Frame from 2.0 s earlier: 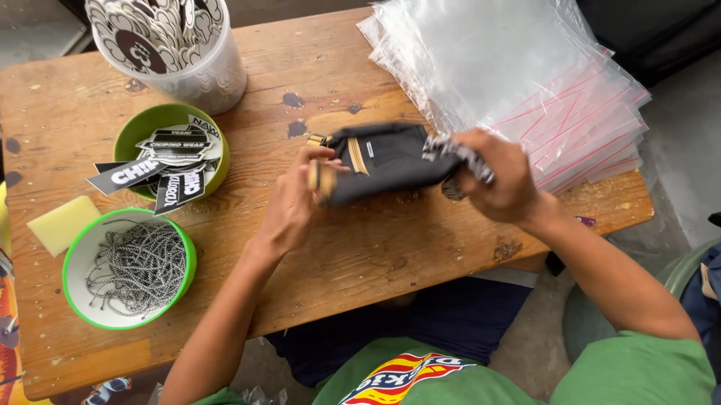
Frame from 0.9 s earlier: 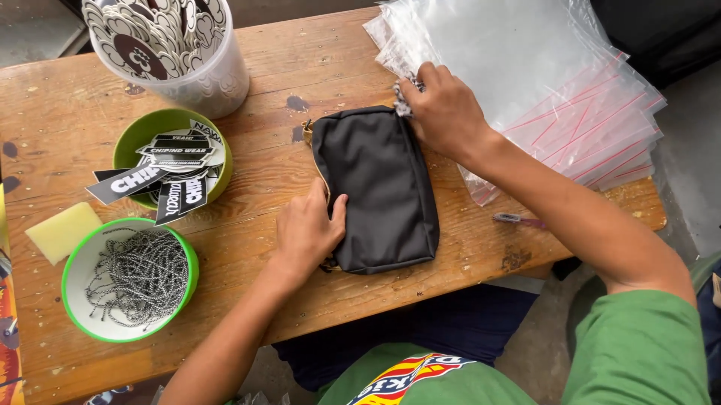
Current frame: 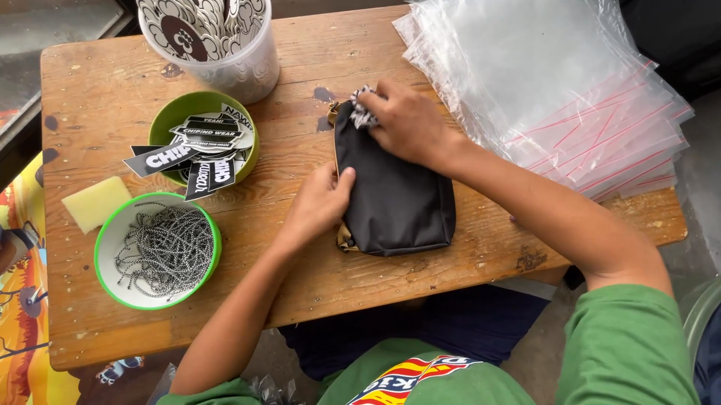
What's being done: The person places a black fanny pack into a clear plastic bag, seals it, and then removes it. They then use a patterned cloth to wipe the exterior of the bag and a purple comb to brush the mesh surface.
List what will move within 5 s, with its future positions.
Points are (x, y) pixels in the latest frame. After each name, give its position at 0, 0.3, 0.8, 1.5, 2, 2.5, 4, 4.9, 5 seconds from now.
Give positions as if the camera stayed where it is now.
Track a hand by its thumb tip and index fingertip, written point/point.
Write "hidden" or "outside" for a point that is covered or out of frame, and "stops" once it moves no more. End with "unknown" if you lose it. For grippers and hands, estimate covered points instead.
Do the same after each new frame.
leopard-patterned cloth: (363, 108) (357, 219) (399, 197) (386, 98) (389, 129) (411, 125) (438, 116) (444, 194) (455, 230)
left hand: (351, 174)/(348, 186) (339, 174)/(342, 185) (357, 186)/(339, 181) (358, 187)/(337, 181) (360, 190)/(342, 182) (393, 199)/(401, 166) (392, 213)/(404, 182) stops
right hand: (373, 131)/(361, 106) (376, 237)/(354, 215) (411, 211)/(391, 188) (389, 118)/(384, 94) (398, 130)/(390, 109) (419, 147)/(404, 120) (433, 112)/(430, 111) (444, 212)/(455, 200) (458, 249)/(465, 239)

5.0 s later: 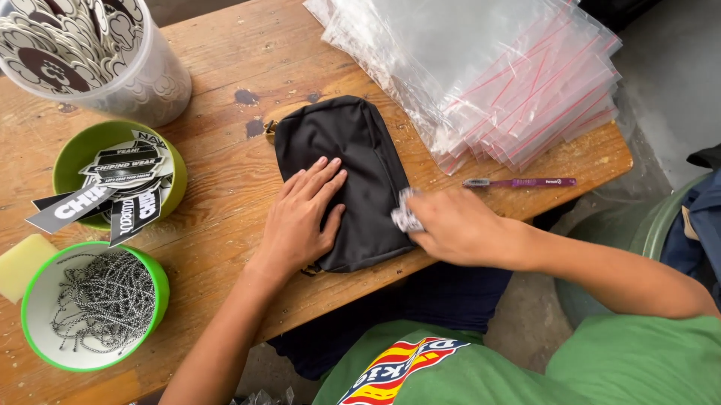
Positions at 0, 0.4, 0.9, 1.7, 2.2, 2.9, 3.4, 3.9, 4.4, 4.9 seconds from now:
black pouch with tan zippers: (342, 183) (343, 186) (344, 182) (320, 175) (319, 173) (322, 175) (326, 175) (325, 177) (326, 166) (322, 167)
leopard-patterned cloth: (407, 213) (416, 206) (301, 189) (390, 136) (355, 221) (371, 200) (366, 196) (455, 93) (474, 55) (474, 55)
left hand: (342, 208)/(347, 176) (335, 201)/(339, 169) (228, 169)/(241, 155) (308, 200)/(306, 165) (334, 204)/(328, 161) (327, 204)/(330, 162) (329, 206)/(331, 162) (326, 207)/(329, 164) (384, 212)/(386, 201) (395, 211)/(397, 206)
right hand: (413, 232)/(419, 219) (414, 229)/(405, 202) (286, 219)/(305, 184) (355, 160)/(365, 146) (365, 220)/(345, 207) (381, 196)/(354, 185) (377, 207)/(359, 188) (462, 98)/(455, 64) (455, 164)/(460, 161) (410, 216)/(406, 214)

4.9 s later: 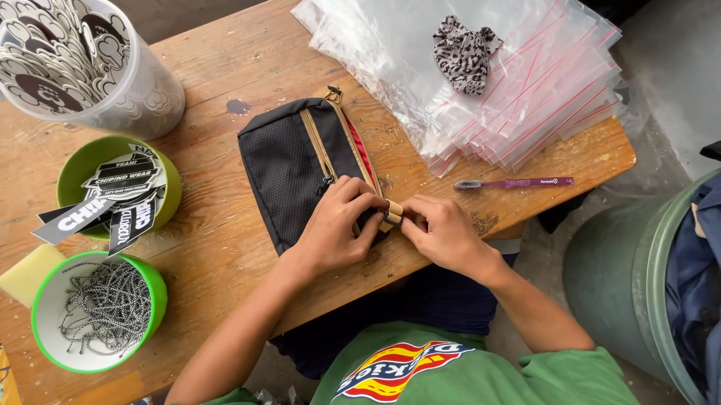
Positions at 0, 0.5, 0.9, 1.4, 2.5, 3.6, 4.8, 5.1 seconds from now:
black pouch with tan zippers: (310, 174) (308, 177) (315, 176) (332, 182) (317, 199) stops
purple toothbrush: (514, 183) (514, 183) (502, 185) (425, 192) (337, 85) (290, 114) (321, 117) (317, 124)
left hand: (382, 216)/(384, 212) (379, 214)/(383, 208) (381, 220)/(393, 206) (317, 202)/(303, 162) (299, 225)/(308, 170) (303, 181)/(296, 151) (305, 189)/(269, 126) (304, 189)/(266, 126)
right hand: (401, 220)/(396, 219) (401, 214)/(398, 217) (503, 199)/(505, 183) (435, 201)/(436, 190) (360, 105)/(354, 100) (302, 127)/(309, 116) (344, 117)/(347, 119) (335, 123)/(343, 121)

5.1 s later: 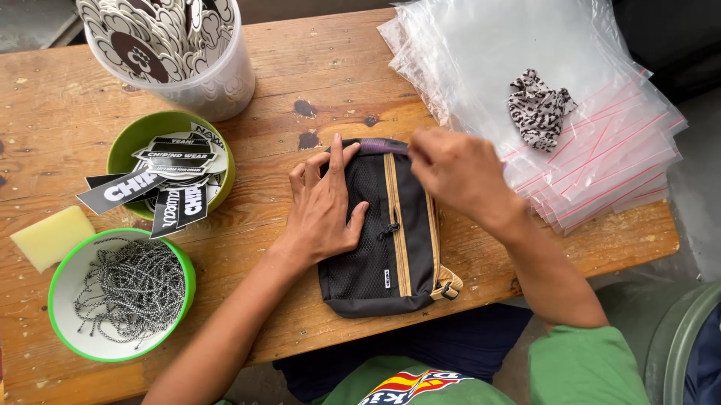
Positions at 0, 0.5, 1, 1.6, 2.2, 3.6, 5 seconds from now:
black pouch with tan zippers: (376, 227) (378, 227) (382, 227) (376, 227) (376, 223) (356, 178) (356, 177)
purple toothbrush: (403, 150) (426, 153) (434, 150) (376, 166) (394, 151) (403, 243) (433, 237)
left hand: (362, 208)/(345, 138) (363, 207)/(343, 136) (365, 207)/(345, 137) (342, 197)/(324, 153) (335, 190)/(321, 146) (379, 270)/(369, 197) (378, 271)/(370, 197)
right hand: (413, 151)/(420, 151) (432, 161)/(435, 161) (439, 149)/(446, 150) (383, 168)/(390, 170) (397, 157)/(403, 156) (417, 241)/(412, 235) (450, 236)/(461, 232)

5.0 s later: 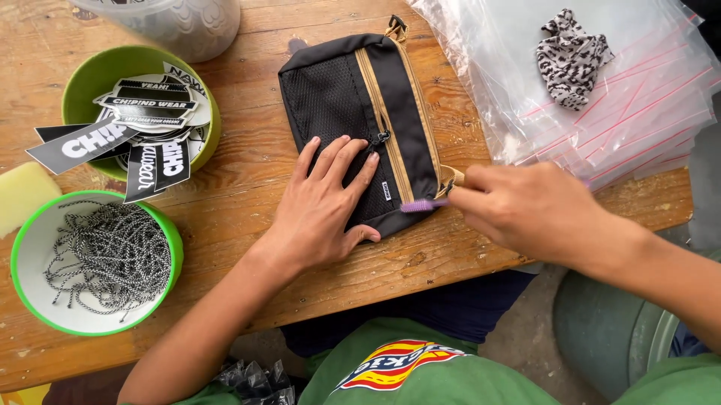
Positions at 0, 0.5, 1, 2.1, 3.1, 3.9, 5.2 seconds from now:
black pouch with tan zippers: (360, 133) (363, 140) (366, 151) (364, 151) (366, 150) (365, 151) (369, 155)
purple toothbrush: (445, 202) (466, 183) (381, 235) (390, 204) (378, 224) (381, 234) (490, 151)
left hand: (382, 237)/(375, 156) (379, 239)/(376, 162) (349, 249)/(354, 186) (349, 252)/(356, 179) (350, 252)/(354, 177) (348, 253)/(356, 178) (348, 246)/(357, 185)
right hand: (464, 202)/(476, 198) (474, 186)/(483, 191) (402, 236)/(396, 229) (403, 205)/(412, 199) (394, 216)/(402, 209) (408, 240)/(403, 232) (496, 159)/(496, 148)

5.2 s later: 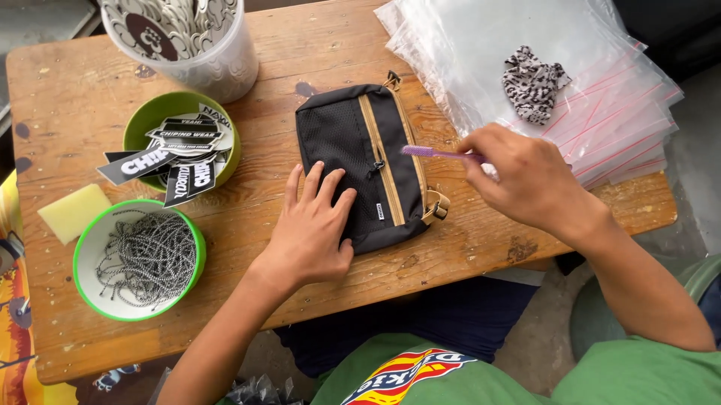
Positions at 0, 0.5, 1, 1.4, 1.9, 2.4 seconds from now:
purple toothbrush: (457, 155) (515, 219) (554, 222) stops
left hand: (347, 249)/(353, 196) (413, 212)/(420, 196) (426, 213)/(431, 207) (417, 209)/(427, 201) (415, 211)/(425, 200) (420, 207)/(422, 201)
right hand: (465, 162)/(464, 154) (525, 222)/(525, 214) (444, 221)/(444, 204) (439, 208)/(437, 207) (443, 224)/(427, 210) (432, 203)/(433, 194)

